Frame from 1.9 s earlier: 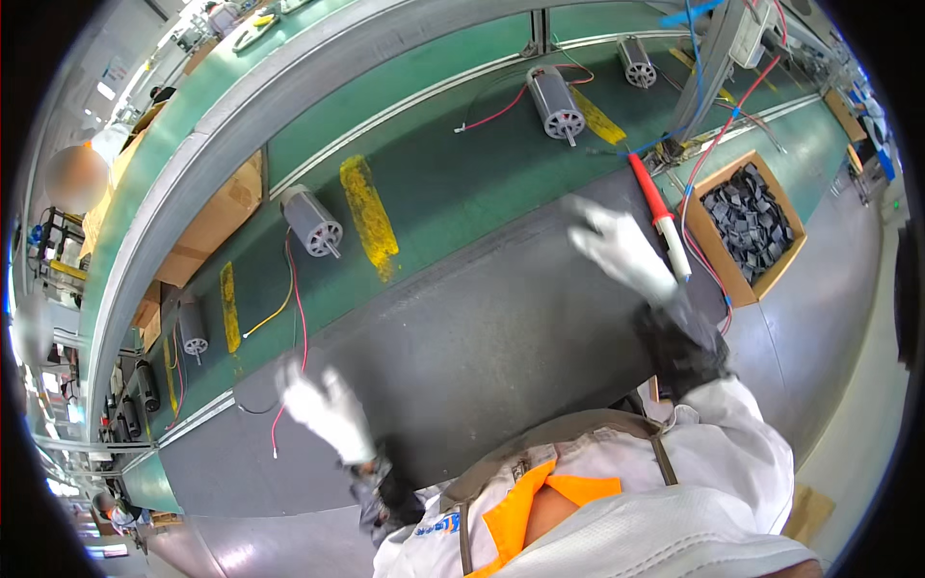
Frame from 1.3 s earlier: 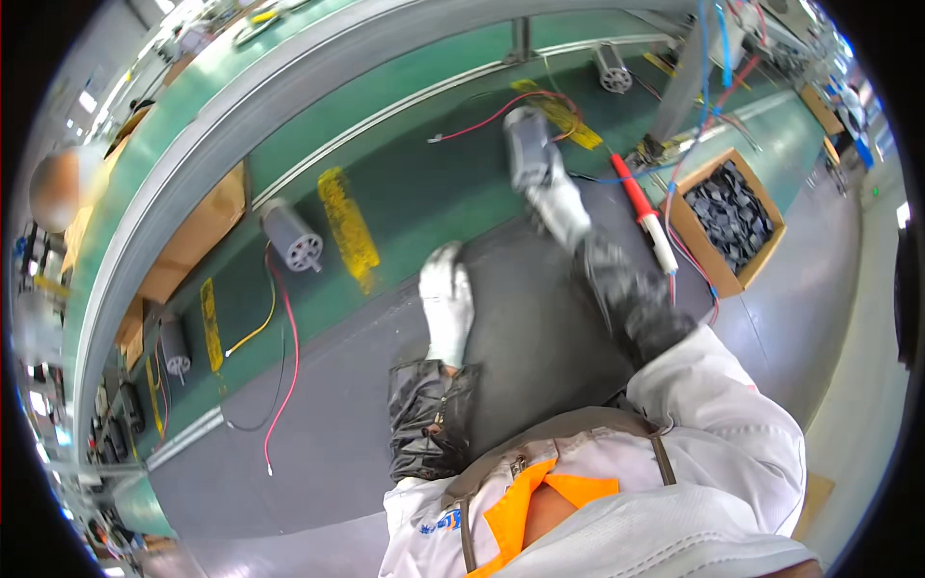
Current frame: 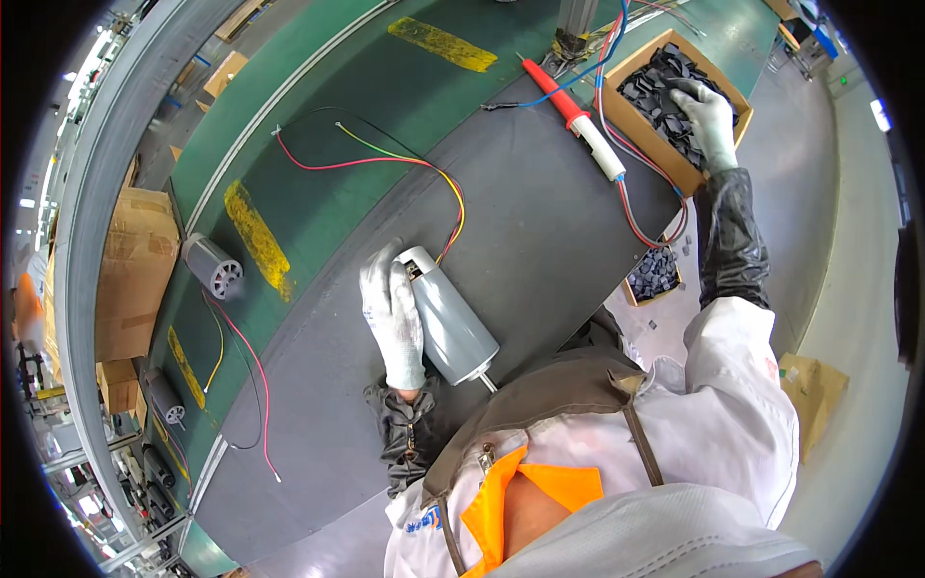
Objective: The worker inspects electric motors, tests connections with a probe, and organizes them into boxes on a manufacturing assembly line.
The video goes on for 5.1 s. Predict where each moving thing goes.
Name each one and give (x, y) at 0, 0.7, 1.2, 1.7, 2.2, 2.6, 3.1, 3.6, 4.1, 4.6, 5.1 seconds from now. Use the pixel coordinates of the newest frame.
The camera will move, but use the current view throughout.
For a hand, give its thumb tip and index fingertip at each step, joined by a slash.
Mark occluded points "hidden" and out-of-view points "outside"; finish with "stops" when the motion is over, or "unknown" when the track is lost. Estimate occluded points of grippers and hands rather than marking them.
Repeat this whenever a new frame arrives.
gray electric motor with wires: (449, 319) (433, 304) (424, 305) (420, 302) (425, 298) (425, 295) (431, 291) (419, 293) (421, 318) (418, 317) (443, 287)
small black plastic cover: hidden (460, 226) (403, 257) (404, 252) (410, 247) (408, 251) (402, 252) (395, 253) (371, 296) hidden hidden
small black plastic cover: hidden hidden hidden hidden hidden hidden (496, 199) (496, 199) (496, 199) (459, 219) (422, 239)
left hand: (397, 268)/(397, 246) (381, 259)/(383, 239) (381, 261)/(382, 239) (385, 257)/(387, 238) (392, 253)/(385, 238) (395, 258)/(397, 240) (404, 254)/(398, 237) (387, 272)/(377, 240) (362, 307)/(346, 287) (350, 302)/(360, 284) (386, 244)/(396, 229)
right hand: (672, 90)/(669, 80) (481, 226)/(461, 214) (422, 240)/(425, 257) (418, 236)/(420, 247) (413, 233)/(414, 219) (415, 242)/(405, 234) (410, 246)/(402, 226) (415, 236)/(399, 229) (385, 275)/(362, 272) (518, 193)/(515, 180) (428, 218)/(425, 214)

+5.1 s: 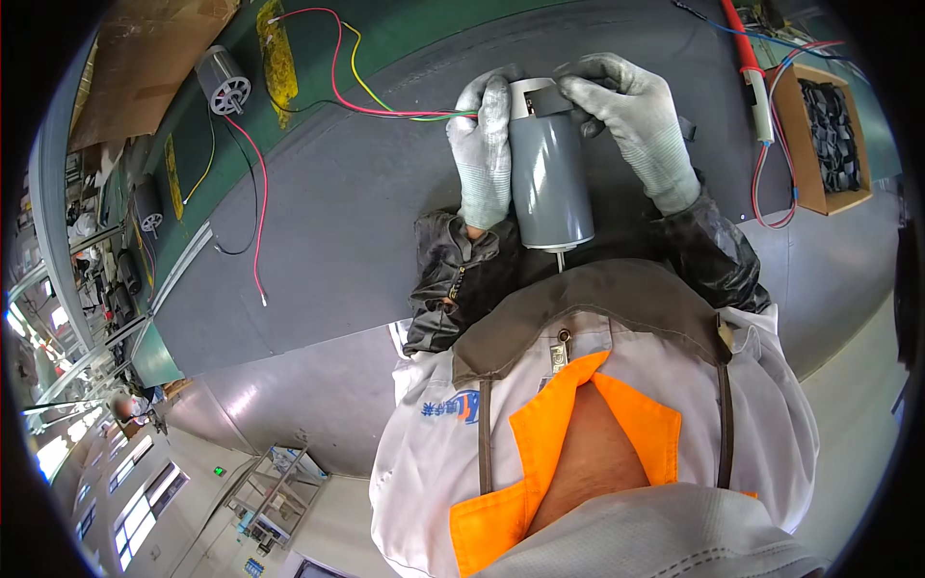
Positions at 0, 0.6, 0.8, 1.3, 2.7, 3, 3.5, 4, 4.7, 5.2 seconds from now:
gray electric motor with wires: (548, 166) (561, 163) (562, 163) (558, 163) (563, 159) (559, 149) outside outside stops
alligator clip on blue cable: (689, 10) (689, 10) (689, 10) (689, 10) (689, 10) (689, 10) (689, 10) (689, 10) (617, 115) (623, 93)
small black plastic cover: (548, 100) (554, 96) (555, 98) (551, 97) (552, 95) (544, 94) outside hidden hidden hidden
left hand: (495, 86)/(509, 76) (538, 84)/(536, 76) (533, 88)/(532, 76) (538, 89)/(532, 77) (509, 98)/(515, 78) (544, 202)/(535, 162) outside (454, 177)/(460, 164) (627, 148)/(628, 141) (628, 59)/(626, 60)
right hand: (564, 81)/(558, 76) (571, 88)/(564, 59) (565, 95)/(556, 97) (558, 104)/(550, 104) (589, 90)/(569, 77) (617, 191)/(602, 118) outside (797, 62)/(783, 43) (674, 127)/(643, 79) (686, 107)/(670, 42)

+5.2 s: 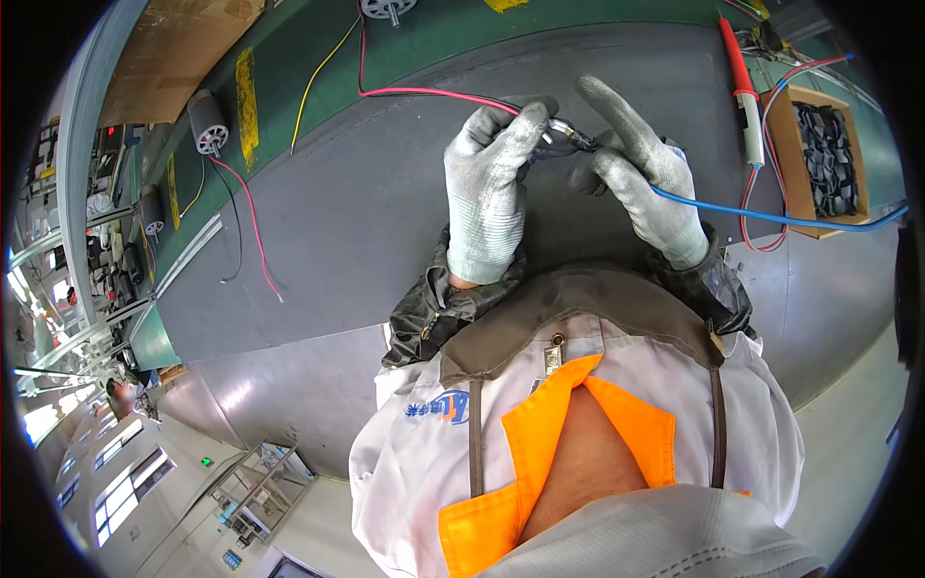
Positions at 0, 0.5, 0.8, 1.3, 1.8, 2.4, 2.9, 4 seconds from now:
gray electric motor with wires: hidden hidden hidden hidden outside outside outside (553, 97)
red and white test probe: (743, 92) (743, 92) (743, 92) (735, 81) (495, 26) (731, 82) (729, 43) (732, 70)
alligator clip on blue cable: (574, 136) (583, 148) (578, 128) (568, 131) (570, 125) (573, 135) (687, 30) (687, 30)
left hand: (526, 113)/(538, 110) (567, 119)/(569, 116) (559, 105)/(583, 107) (519, 115)/(547, 106) (509, 114)/(554, 101) (511, 118)/(555, 114) (280, 217)/(253, 235) (480, 66)/(470, 45)
right hand: (601, 162)/(585, 84) (608, 164)/(584, 92) (606, 142)/(590, 74) (735, 102)/(741, 76) (523, 25)/(512, 14) (729, 96)/(735, 72) (686, 48)/(686, 39) (605, 190)/(592, 143)

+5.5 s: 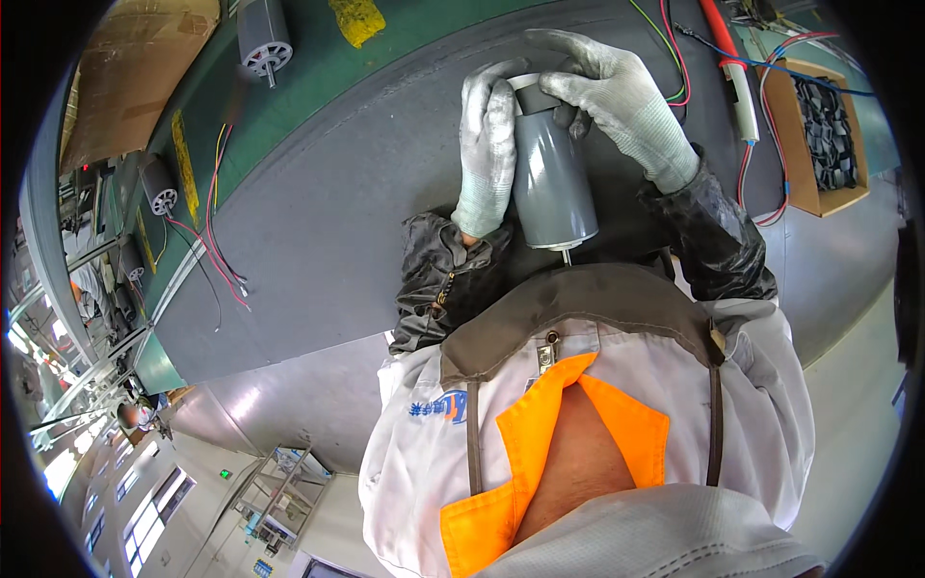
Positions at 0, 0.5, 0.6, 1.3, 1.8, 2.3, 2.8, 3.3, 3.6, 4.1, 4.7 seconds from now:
gray electric motor with wires: (549, 165) (553, 160) (554, 157) (559, 156) (561, 151) (560, 147) (568, 154) (565, 183) (596, 142) (594, 132) (617, 145)
left hand: (501, 90)/(526, 81) (520, 96)/(532, 83) (521, 93)/(530, 82) (507, 85)/(525, 77) (536, 99)/(521, 71) (502, 104)/(516, 65) (486, 128)/(464, 93) (446, 124)/(438, 114) (461, 91)/(483, 76) (445, 81)/(474, 59) (500, 79)/(522, 66)
right hand: (544, 76)/(531, 43) (544, 72)/(530, 36) (543, 69)/(530, 34) (546, 93)/(535, 82) (535, 93)/(531, 62) (555, 79)/(538, 63) (567, 146)/(567, 99) (805, 108)/(796, 95) (795, 84)/(803, 67) (822, 104)/(826, 92) (837, 120)/(831, 104)

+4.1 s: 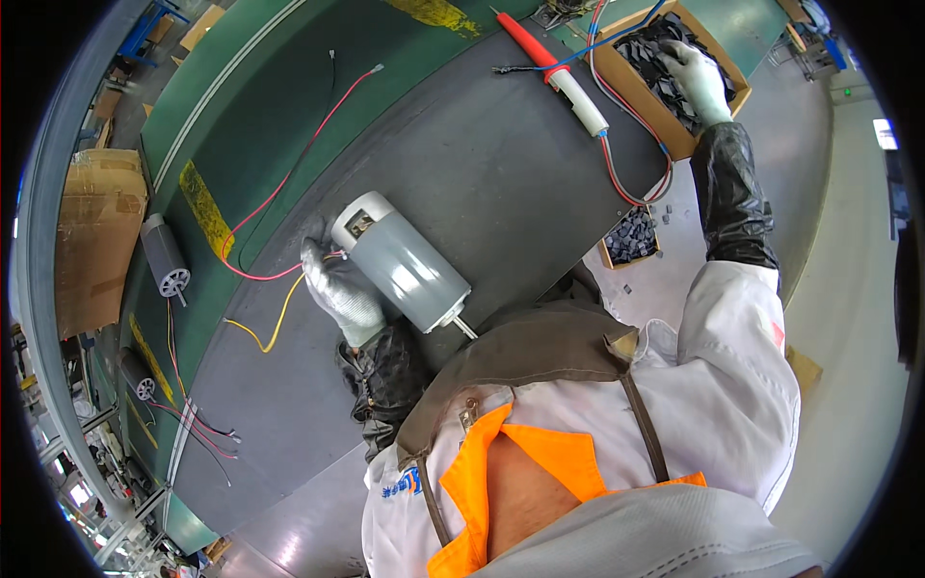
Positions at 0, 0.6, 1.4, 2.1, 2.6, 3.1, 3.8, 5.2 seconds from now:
gray electric motor with wires: (402, 263) (414, 272) (404, 235) (429, 240) (448, 243) (451, 232) (454, 230) (454, 222)
small black plastic cover: hidden hidden hidden hidden hidden hidden (479, 167) (432, 181)
left hand: (302, 253)/(319, 222) (334, 239)/(354, 213) (347, 229)/(367, 206) (355, 218)/(372, 192) (364, 217)/(377, 194) (371, 209)/(387, 185) (394, 189)/(398, 171) (415, 184)/(412, 168)
right hand: (664, 56)/(664, 39) (673, 64)/(661, 53) (413, 497)/(326, 487) (513, 479)/(441, 477) (626, 444)/(563, 457) (592, 419)/(511, 414) (484, 148)/(466, 135) (432, 173)/(406, 143)

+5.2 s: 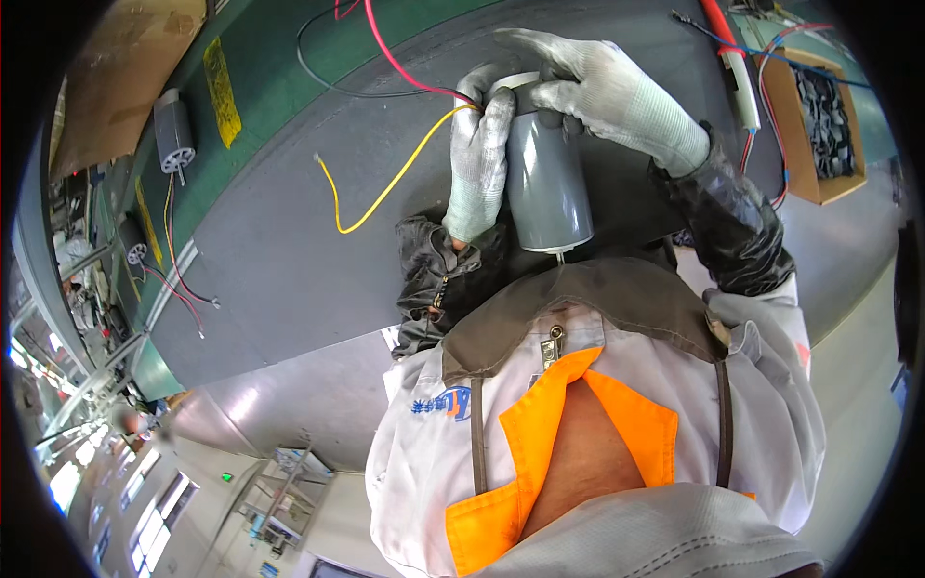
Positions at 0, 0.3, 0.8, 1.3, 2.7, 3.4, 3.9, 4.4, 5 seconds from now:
gray electric motor with wires: (546, 168) (550, 168) (547, 166) (565, 163) outside outside stops
alligator clip on blue cable: (687, 20) (687, 20) (687, 20) (687, 20) (687, 20) (645, 58) (624, 129) (622, 100) (629, 94)
left hand: (505, 93)/(506, 72) (508, 93)/(506, 72) (513, 96)/(497, 75) (519, 94)/(504, 74) (440, 2)/(421, 5) (416, 273)/(422, 250) (558, 182)/(567, 141) (578, 68)/(599, 63) (609, 79)/(632, 76)
right hand: (533, 90)/(509, 42) (552, 91)/(531, 82) (541, 97)/(530, 88) (532, 84)/(532, 64) (492, 4)/outside (668, 76)/(653, 79) (644, 140)/(611, 79) (653, 119)/(622, 52) (651, 114)/(641, 43)

